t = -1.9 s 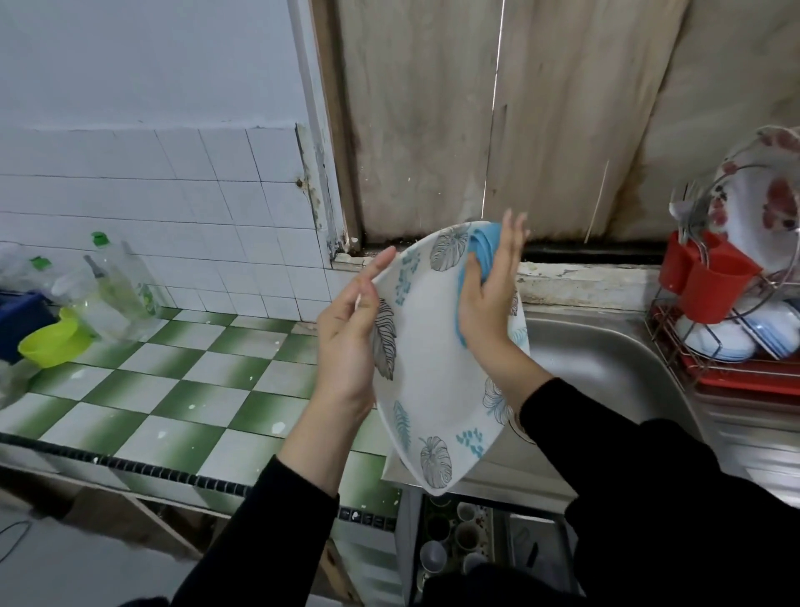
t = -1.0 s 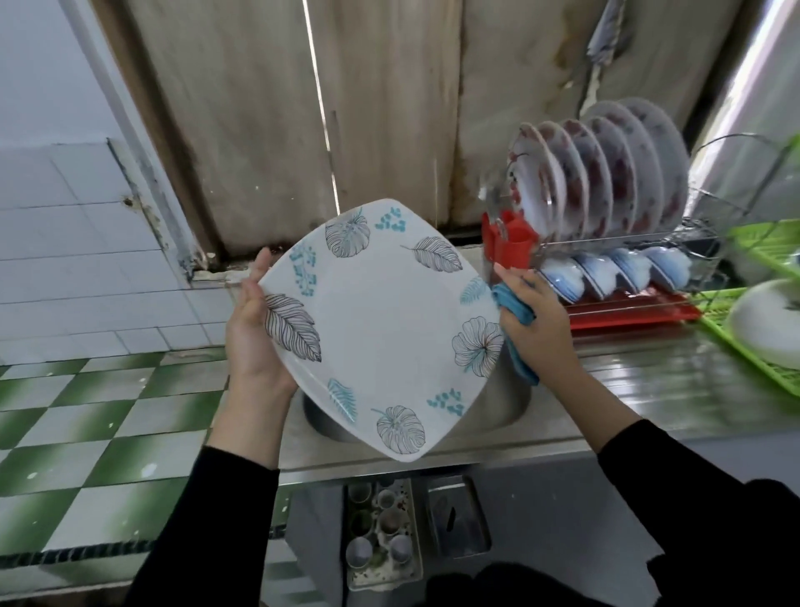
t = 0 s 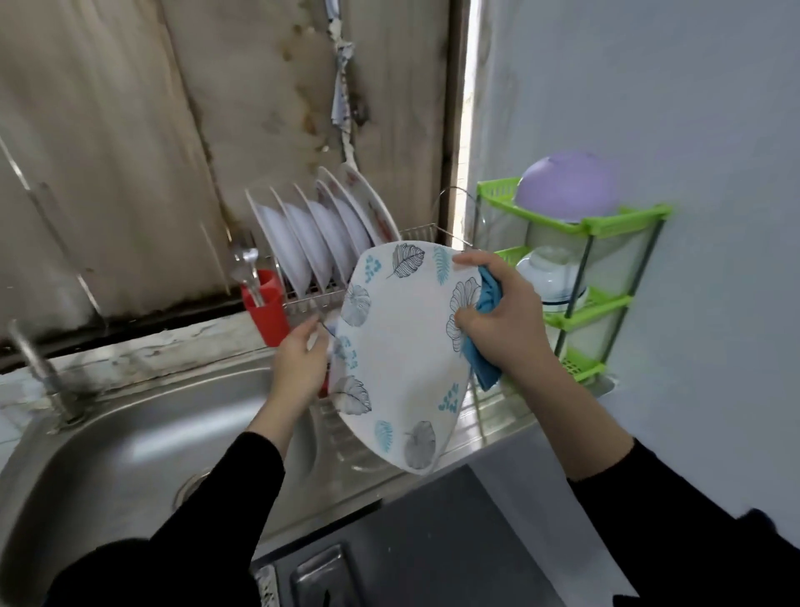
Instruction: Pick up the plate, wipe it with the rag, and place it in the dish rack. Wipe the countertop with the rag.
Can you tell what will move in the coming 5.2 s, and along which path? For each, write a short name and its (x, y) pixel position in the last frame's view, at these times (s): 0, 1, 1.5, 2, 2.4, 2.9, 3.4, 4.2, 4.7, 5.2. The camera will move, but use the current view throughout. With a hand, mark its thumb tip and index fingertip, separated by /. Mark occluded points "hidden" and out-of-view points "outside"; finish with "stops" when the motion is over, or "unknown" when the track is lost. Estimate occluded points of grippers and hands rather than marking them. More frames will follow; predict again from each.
white square plate with leaf pattern: (402, 353) (443, 172) (412, 184) (395, 193) (400, 200) (398, 196) (394, 194) (394, 194) hidden hidden
blue rag: (485, 325) (465, 114) (421, 136) (396, 152) (397, 157) (403, 168) (387, 268) (60, 541) outside outside
left hand: (326, 327)/(322, 319) (388, 202)/(374, 181) (386, 202)/(372, 181) (386, 200)/(370, 176) (386, 200)/(372, 177) (383, 200)/(370, 180) (363, 274)/(358, 232) outside outside outside
right hand: (466, 316)/(454, 263) (456, 108)/(433, 57) (411, 136)/(395, 98) (389, 149)/(371, 112) (392, 154)/(370, 120) (382, 151)/(377, 117) (376, 283)/(383, 237) (47, 569)/(9, 494) outside outside

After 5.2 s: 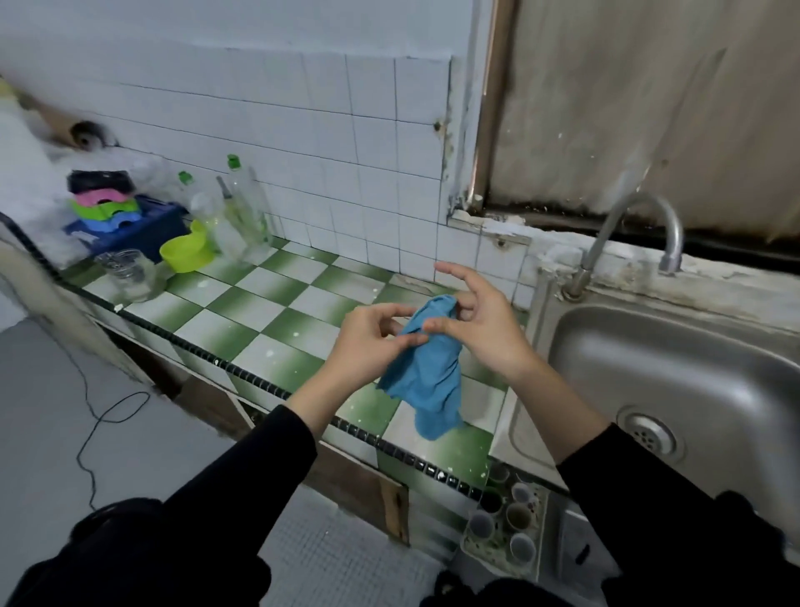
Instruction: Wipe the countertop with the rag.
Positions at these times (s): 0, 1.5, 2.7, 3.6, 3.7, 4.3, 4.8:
blue rag: (428, 365) (362, 285) (350, 273) (353, 296) (352, 298) (355, 377) (346, 385)
left hand: (424, 335)/(424, 315) (381, 238)/(395, 200) (305, 244)/(329, 236) (294, 263)/(325, 273) (295, 265)/(324, 275) (317, 369)/(337, 375) (302, 366)/(290, 361)
right hand: (424, 329)/(433, 271) (383, 259)/(390, 211) (401, 245)/(379, 243) (369, 287)/(358, 278) (371, 283)/(358, 279) (381, 382)/(366, 382) (343, 405)/(327, 387)

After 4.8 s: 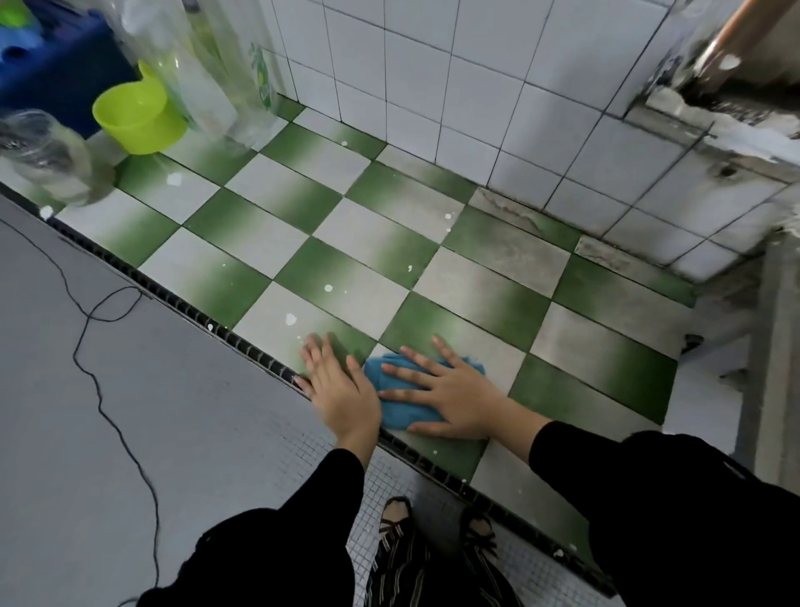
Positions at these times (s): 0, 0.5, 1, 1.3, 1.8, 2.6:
blue rag: (412, 389) (526, 268) (529, 425) (593, 359) (452, 366) (487, 431)
left hand: (345, 357)/(324, 338) (365, 353)/(337, 329) (366, 354)/(348, 331) (368, 355)/(351, 331) (372, 355)/(357, 327) (493, 412)/(484, 362)
right hand: (408, 424)/(382, 389) (491, 270)/(513, 244) (506, 435)/(532, 401) (568, 333)/(605, 321) (427, 387)/(428, 349) (500, 436)/(533, 398)

